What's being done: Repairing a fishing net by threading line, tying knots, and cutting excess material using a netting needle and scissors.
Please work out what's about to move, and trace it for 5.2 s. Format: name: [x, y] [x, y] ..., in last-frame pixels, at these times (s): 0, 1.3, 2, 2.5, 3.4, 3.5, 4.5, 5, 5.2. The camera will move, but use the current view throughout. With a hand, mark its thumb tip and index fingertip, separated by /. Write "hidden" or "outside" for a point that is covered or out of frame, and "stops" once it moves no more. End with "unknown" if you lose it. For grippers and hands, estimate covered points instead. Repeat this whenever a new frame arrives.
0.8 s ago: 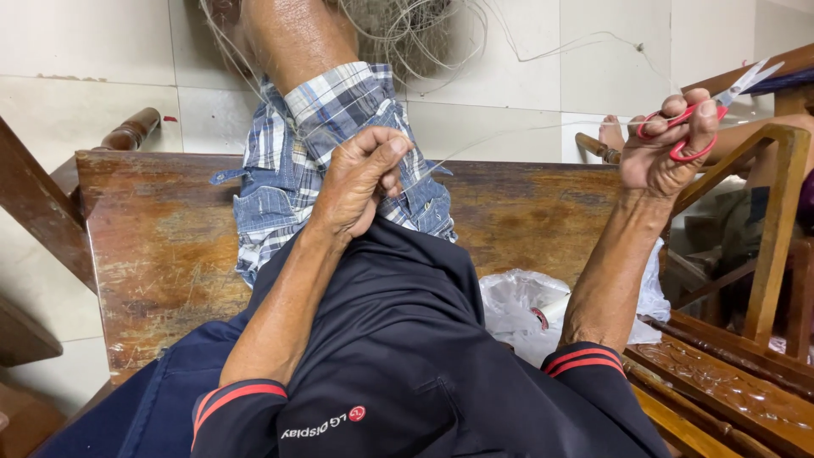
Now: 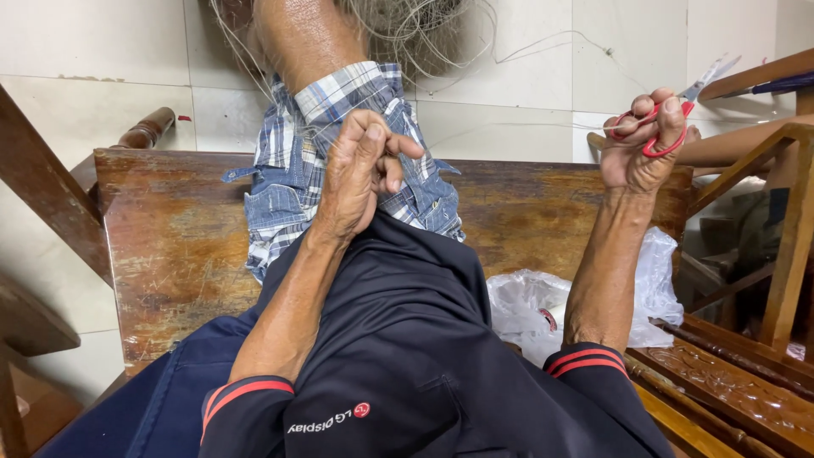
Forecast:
red-handled scissors: [682, 103] [590, 79] [609, 129] [617, 171] [500, 187] [500, 186] [489, 180] [509, 178] [532, 203]
thin clear fishing line: [464, 131] [432, 135] [421, 128] [403, 134] [433, 134] [433, 134] [429, 134] [419, 133] [418, 128]
left hand: [379, 127]/[383, 137] [350, 138]/[359, 143] [375, 138]/[384, 147] [374, 136]/[387, 146] [404, 144]/[415, 151] [402, 143]/[414, 152] [399, 145]/[411, 156] [391, 140]/[403, 150] [384, 138]/[397, 147]
right hand: [673, 101]/[660, 92] [578, 83]/[566, 73] [578, 143]/[592, 112] [582, 167]/[603, 153] [473, 222]/[492, 159] [473, 220]/[492, 160] [462, 201]/[484, 160] [472, 195]/[497, 161] [484, 221]/[511, 168]

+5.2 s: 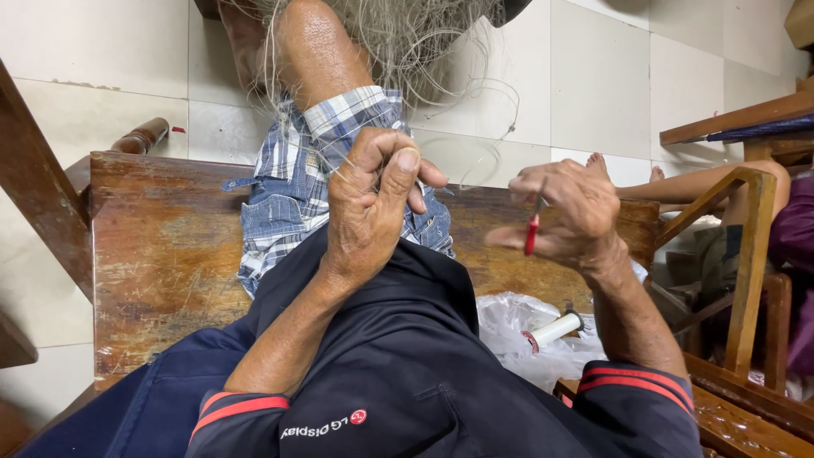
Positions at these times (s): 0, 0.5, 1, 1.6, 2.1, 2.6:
red-handled scissors: [534, 219] [504, 227] [495, 246] [490, 252] [487, 239] [459, 230]
thin clear fishing line: [439, 142] [421, 132] [415, 136] [408, 188] [411, 180] [413, 161]
left hand: [408, 149]/[417, 159] [376, 137]/[386, 149] [368, 136]/[377, 145] [365, 136]/[376, 138] [360, 142]/[368, 146] [357, 141]/[366, 152]
right hand: [488, 235]/[516, 186] [489, 233]/[514, 224] [486, 257]/[499, 242] [485, 258]/[487, 261] [480, 249]/[491, 258] [448, 227]/[462, 236]

